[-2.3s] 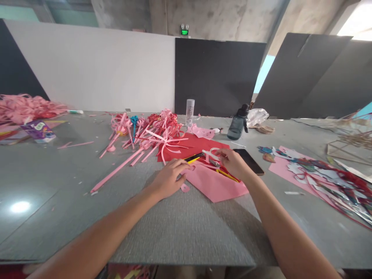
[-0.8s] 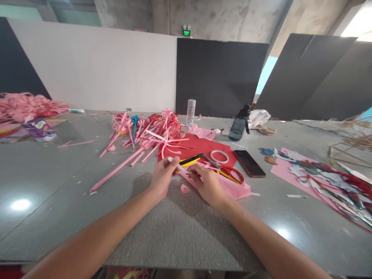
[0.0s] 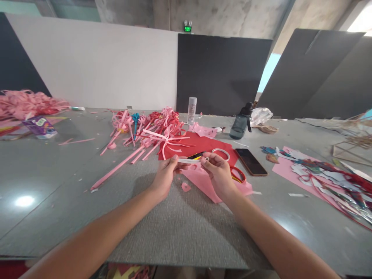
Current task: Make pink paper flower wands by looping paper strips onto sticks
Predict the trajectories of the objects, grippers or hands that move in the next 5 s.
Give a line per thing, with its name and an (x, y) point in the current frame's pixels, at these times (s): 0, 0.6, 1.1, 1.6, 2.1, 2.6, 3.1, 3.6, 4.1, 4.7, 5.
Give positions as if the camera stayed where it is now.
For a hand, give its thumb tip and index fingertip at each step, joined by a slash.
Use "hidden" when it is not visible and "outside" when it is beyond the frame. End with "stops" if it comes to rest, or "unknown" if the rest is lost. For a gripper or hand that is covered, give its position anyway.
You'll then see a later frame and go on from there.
white double-sided tape strip: (189, 161) (190, 163) (203, 164) (200, 160) (201, 160) (207, 159) (205, 159) (191, 165) (195, 168) (191, 172) (191, 170)
left hand: (180, 154)/(185, 162) (189, 163)/(185, 166) (200, 176)/(194, 185) (197, 171)/(193, 183) (197, 168)/(193, 180) (194, 168)/(194, 173) (193, 169)/(193, 171) (192, 165)/(188, 170) (193, 170)/(192, 174) (194, 170)/(194, 174) (195, 172)/(196, 173)
right hand: (201, 160)/(204, 155) (200, 161)/(199, 161) (200, 158)/(205, 167) (196, 162)/(198, 166) (197, 161)/(200, 167) (203, 162)/(206, 159) (203, 158)/(203, 163) (196, 166)/(199, 163) (199, 162)/(198, 161) (197, 166)/(195, 164) (196, 168)/(191, 169)

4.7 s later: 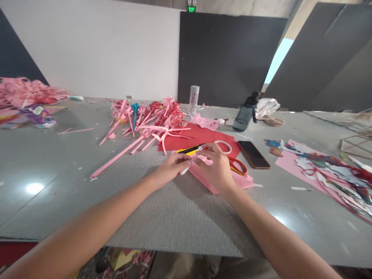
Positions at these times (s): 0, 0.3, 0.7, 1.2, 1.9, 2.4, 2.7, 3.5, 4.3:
white double-sided tape strip: (191, 163) (191, 161) (190, 165) (191, 164) (190, 167) (199, 160) (196, 161) (202, 151) (206, 154)
left hand: (194, 161)/(194, 165) (194, 163)/(196, 164) (195, 164)/(194, 167) (194, 163)/(194, 165) (195, 166)/(193, 169) (196, 167)/(196, 167) (196, 165)/(194, 166) (177, 144)/(180, 150) (174, 147)/(174, 153)
right hand: (197, 157)/(195, 155) (196, 159)/(191, 160) (197, 161)/(193, 166) (199, 158)/(196, 161) (197, 163)/(195, 165) (214, 143)/(213, 148) (210, 146)/(207, 148) (200, 152)/(204, 156) (200, 153)/(203, 159)

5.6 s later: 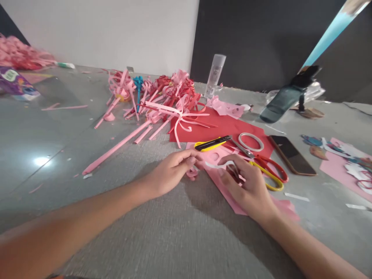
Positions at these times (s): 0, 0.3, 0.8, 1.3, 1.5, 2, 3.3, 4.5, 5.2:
white double-sided tape strip: (224, 165) (219, 168) (226, 168) (221, 169) (222, 171) (220, 172) (211, 170) hidden hidden
small pink paper heart: (192, 172) (190, 166) (194, 167) (200, 166) (201, 167) (201, 169) (206, 171) (205, 174) (203, 174)
left hand: (199, 160)/(204, 165) (199, 166)/(199, 160) (200, 166)/(198, 158) (204, 162)/(196, 158) (203, 162)/(198, 160) (202, 164)/(198, 159) (209, 169)/(204, 165) (207, 170)/(208, 167) (210, 169)/(203, 165)
right hand: (217, 171)/(218, 171) (215, 173)/(216, 173) (215, 170)/(219, 170) (211, 172)/(216, 172) (213, 173)/(215, 173) (213, 174)/(207, 173) (211, 173)/(210, 171) (215, 174)/(207, 177) (218, 173)/(209, 174)

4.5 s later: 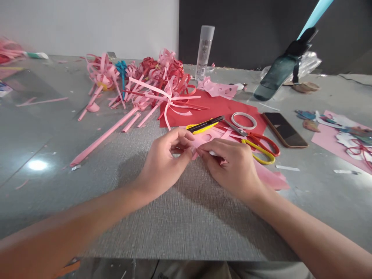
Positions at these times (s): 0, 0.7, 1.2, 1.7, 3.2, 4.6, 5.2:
white double-sided tape strip: hidden hidden (196, 145) (196, 147) (200, 143) (208, 141) (209, 142)
small pink paper heart: (195, 153) (193, 152) (193, 151) (193, 151) (189, 143) (197, 157) (197, 155)
left hand: (197, 148)/(197, 144) (199, 146)/(192, 143) (199, 146)/(192, 145) (196, 146)/(192, 146) (193, 143)/(187, 132) (202, 153)/(198, 145) (202, 152)/(197, 148)
right hand: (205, 152)/(197, 156) (208, 150)/(198, 151) (206, 148)/(197, 150) (211, 145)/(200, 150) (205, 149)/(203, 154) (201, 156)/(205, 146) (201, 158)/(205, 147)

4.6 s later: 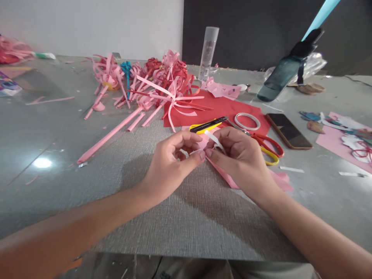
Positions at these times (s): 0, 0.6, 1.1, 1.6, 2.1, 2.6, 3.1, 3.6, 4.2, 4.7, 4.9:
white double-sided tape strip: (213, 140) (214, 142) (221, 137) (222, 136) (223, 136) (226, 133) (206, 143) (202, 144) (202, 144) (201, 146) (199, 147)
small pink paper heart: (202, 157) (202, 154) (202, 153) (203, 150) (202, 148) (196, 145) (195, 142) (195, 144) (199, 146) (198, 147) (197, 149)
left hand: (207, 152)/(203, 144) (207, 151)/(202, 147) (206, 147)/(199, 141) (207, 149)/(197, 137) (208, 148)/(196, 137) (202, 144)/(195, 137) (200, 141)/(191, 135) (202, 146)/(194, 137) (205, 148)/(199, 143) (205, 147)/(197, 145) (203, 146)/(190, 148)
right hand: (205, 155)/(210, 146) (206, 157)/(210, 146) (208, 152)/(220, 143) (207, 148)/(219, 141) (208, 147)/(224, 140) (213, 142)/(224, 139) (207, 145)/(209, 156) (204, 147)/(206, 156) (204, 144)/(208, 156) (202, 149)/(207, 158) (201, 150)/(205, 159)

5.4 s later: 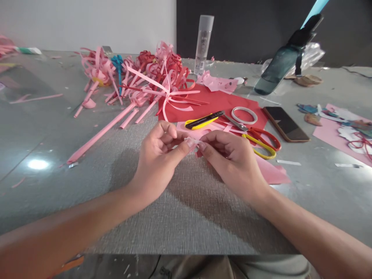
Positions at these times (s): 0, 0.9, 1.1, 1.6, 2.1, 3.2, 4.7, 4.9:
white double-sided tape strip: (194, 143) hidden hidden hidden (207, 135) (197, 143) stops
small pink paper heart: (192, 146) (196, 148) (194, 146) (184, 138) (190, 141) (189, 140) (196, 148) (195, 148)
left hand: (196, 141)/(174, 140) (199, 145)/(198, 152) (202, 141)/(196, 154) (193, 134)/(188, 150) (193, 137)/(193, 135) (195, 141)/(189, 144) (199, 146)/(196, 150) (199, 145)/(195, 150)
right hand: (199, 146)/(200, 151) (206, 150)/(200, 154) (208, 147)/(200, 154) (214, 142)/(201, 146) (207, 136)/(202, 135) (203, 148)/(200, 135) stops

